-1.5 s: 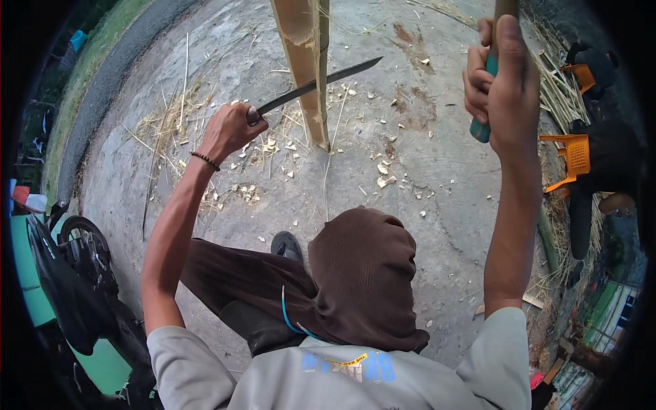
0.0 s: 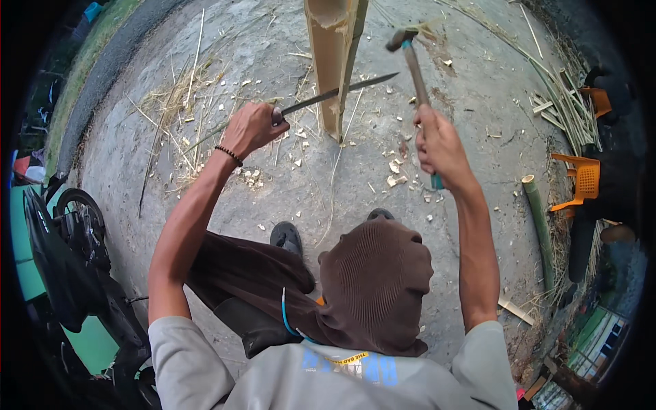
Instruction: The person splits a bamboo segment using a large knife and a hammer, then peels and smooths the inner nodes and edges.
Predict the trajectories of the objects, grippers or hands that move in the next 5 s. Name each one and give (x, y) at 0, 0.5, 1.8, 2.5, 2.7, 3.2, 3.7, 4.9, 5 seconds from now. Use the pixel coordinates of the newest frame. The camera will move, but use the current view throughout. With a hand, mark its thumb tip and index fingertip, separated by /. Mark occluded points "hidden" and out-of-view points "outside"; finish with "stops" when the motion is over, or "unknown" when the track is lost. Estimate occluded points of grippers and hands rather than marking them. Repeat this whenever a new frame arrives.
large knife with wooden handle: (326, 95) (323, 95) (344, 102) (338, 98) (340, 103) (322, 100) (335, 101) (338, 104) (345, 115)
hammer with teal grip: (421, 94) (437, 101) (404, 120) (475, 87) (424, 103) (377, 164) (548, 105) (407, 102) (387, 131)
left hand: (284, 127)/(268, 128) (284, 125)/(270, 125) (304, 124)/(287, 124) (300, 122)/(285, 125) (307, 130)/(296, 129) (295, 126)/(281, 129) (302, 130)/(292, 131) (301, 134)/(291, 136) (314, 135)/(303, 136)
right hand: (429, 102)/(422, 115) (440, 103)/(430, 108) (408, 118)/(407, 132) (455, 104)/(436, 118) (426, 112)/(413, 134) (403, 169)/(396, 183) (591, 94)/(568, 91) (400, 116)/(405, 130) (383, 133)/(390, 139)

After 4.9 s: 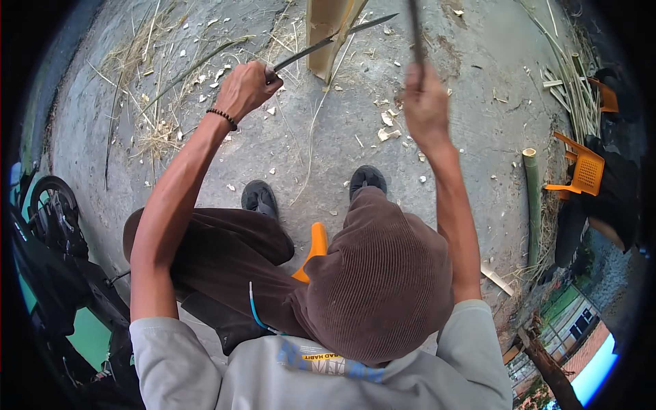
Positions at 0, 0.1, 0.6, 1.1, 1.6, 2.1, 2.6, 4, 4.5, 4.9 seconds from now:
large knife with wooden handle: (323, 43) (331, 57) (324, 58) (299, 60) (295, 65) (287, 69) (289, 72) (310, 69) (305, 75) (314, 79)
hammer with teal grip: (418, 49) (384, 80) (393, 76) (421, 51) (444, 48) (443, 56) (436, 88) (419, 76) (374, 88) (361, 89)
left hand: (275, 79)/(262, 81) (291, 80)/(277, 82) (281, 85)/(268, 85) (266, 93)/(258, 93) (270, 95)/(259, 95) (260, 96)/(243, 101) (271, 96)/(259, 97) (282, 93)/(271, 93) (287, 91)/(274, 93) (291, 99)/(277, 100)
right hand: (408, 65)/(410, 82) (380, 81)/(387, 90) (392, 81)/(391, 96) (417, 52)/(403, 65) (438, 49)/(422, 61) (446, 38)/(423, 62) (414, 39)/(402, 62) (408, 80)/(398, 98) (383, 92)/(384, 106) (359, 98)/(369, 109)

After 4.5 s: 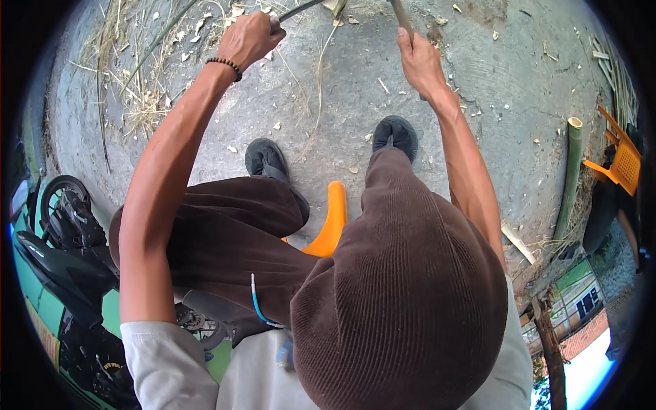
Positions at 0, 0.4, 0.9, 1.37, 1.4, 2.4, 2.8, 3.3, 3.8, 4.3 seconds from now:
large knife with wooden handle: (305, 6) (319, 10) (306, 16) (299, 18) (297, 19) (308, 20) (304, 16) (312, 19) (325, 22) (365, 67)
hammer with teal grip: (404, 20) (386, 20) (417, 6) (412, 17) (412, 10) (398, 9) (387, 10) (375, 13) (430, 87) (457, 196)
left hand: (283, 29)/(267, 33) (290, 38)/(273, 41) (278, 45)/(263, 47) (272, 46)/(260, 49) (269, 47)/(259, 51) (280, 46)/(268, 49) (275, 43)/(264, 47) (284, 49)/(274, 49) (294, 60)/(281, 67) (338, 96)/(322, 104)
right hand: (417, 26)/(418, 45) (383, 33)/(396, 46) (410, 12)/(414, 31) (400, 32)/(398, 47) (405, 29)/(398, 44) (385, 22)/(383, 37) (388, 27)/(387, 44) (375, 30)/(385, 47) (430, 88)/(418, 103) (451, 193)/(444, 200)

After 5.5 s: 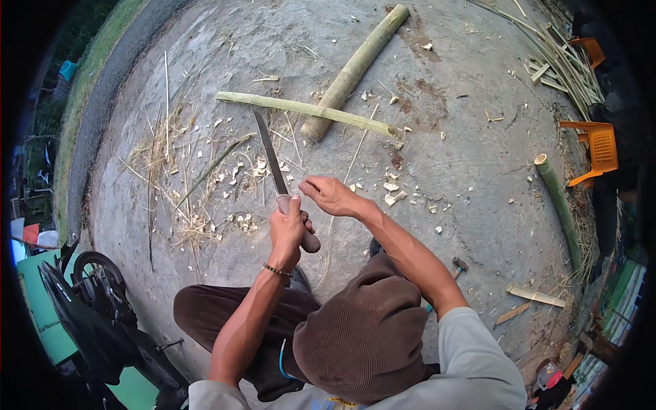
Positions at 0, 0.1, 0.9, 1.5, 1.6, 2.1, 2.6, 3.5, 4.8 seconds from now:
large knife with wooden handle: (276, 172) (283, 173) (326, 179) (434, 206) (448, 213) (455, 224) (454, 224) (441, 136) (440, 19)
narrow bamboo strip: (311, 110) (311, 110) (311, 110) (311, 110) (311, 110) (311, 110) (349, 117) (245, 78) hidden
left hand: (297, 193)/(299, 206) (304, 195)/(308, 209) (335, 210)/(334, 226) (400, 247)/(386, 240) (377, 176)/(369, 179) (278, 93)/(278, 97) (302, 89)/(290, 98) (302, 90)/(269, 85) (162, 21)/outside
right hand: (302, 183)/(305, 183) (315, 150)/(319, 142) (389, 132)/(393, 133) (423, 227)/(408, 234) (434, 237)/(421, 243) (439, 251)/(440, 255) (441, 251)/(445, 255) (430, 217)/(438, 205) (451, 219)/(478, 142)

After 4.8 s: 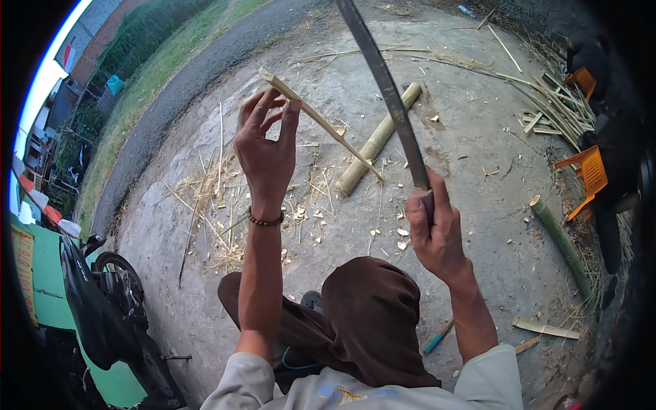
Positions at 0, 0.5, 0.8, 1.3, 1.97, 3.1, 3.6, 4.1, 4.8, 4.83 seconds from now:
large knife with wooden handle: (398, 113) (366, 160) (364, 137) (362, 167) (366, 139) (382, 104) (372, 176) (388, 180) (394, 195) (392, 193)
narrow bamboo strip: (318, 119) (339, 134) (338, 139) (343, 148) (329, 151) (351, 134) (387, 127) (401, 120) (322, 137) (314, 138)
left hand: (294, 101)/(281, 80) (304, 110)/(287, 92) (301, 119)/(287, 98) (294, 122)/(282, 103) (284, 134)/(275, 119) (288, 117)/(275, 98) (263, 114)/(251, 97) (275, 107)/(267, 88) (221, 157)/(216, 137) (214, 159)/(209, 139)
right hand: (411, 198)/(421, 163) (383, 209)/(391, 186) (390, 211)/(399, 189) (384, 210)/(389, 198) (378, 197)/(382, 165) (397, 205)/(405, 167) (388, 215)/(386, 196) (393, 204)/(394, 189) (399, 213)/(403, 199) (398, 214)/(402, 200)

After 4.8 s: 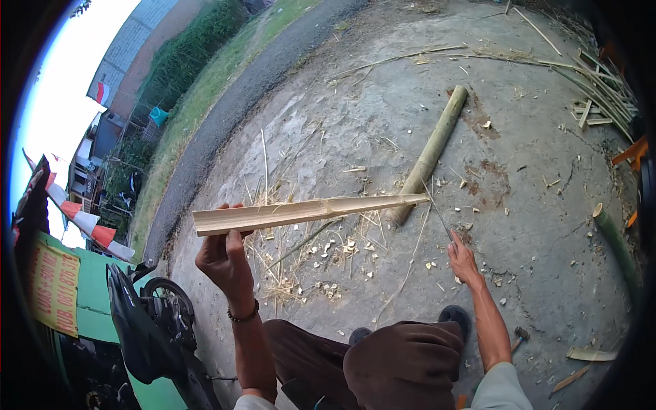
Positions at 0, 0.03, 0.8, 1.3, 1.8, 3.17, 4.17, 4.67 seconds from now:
large knife with wooden handle: (443, 220) (440, 219) (468, 241) (475, 248) (490, 234) (496, 249) (489, 267) (484, 345)
narrow bamboo strip: (316, 209) (306, 211) (329, 208) (364, 217) (378, 157) (437, 183) (374, 221) (358, 282)
left hand: (225, 222)/(218, 199) (217, 226)/(211, 202) (171, 203)/(176, 175) (217, 201)/(211, 170) (157, 133)/(172, 106) (343, 135)/(329, 100) (264, 216)/(264, 195) (299, 281)/(295, 266)
right hand: (449, 240)/(452, 223) (448, 242)/(452, 225) (473, 261)/(468, 263) (475, 290)/(483, 279) (493, 268)/(498, 260) (499, 262)/(493, 278) (481, 295)/(490, 297) (453, 278)/(450, 248)

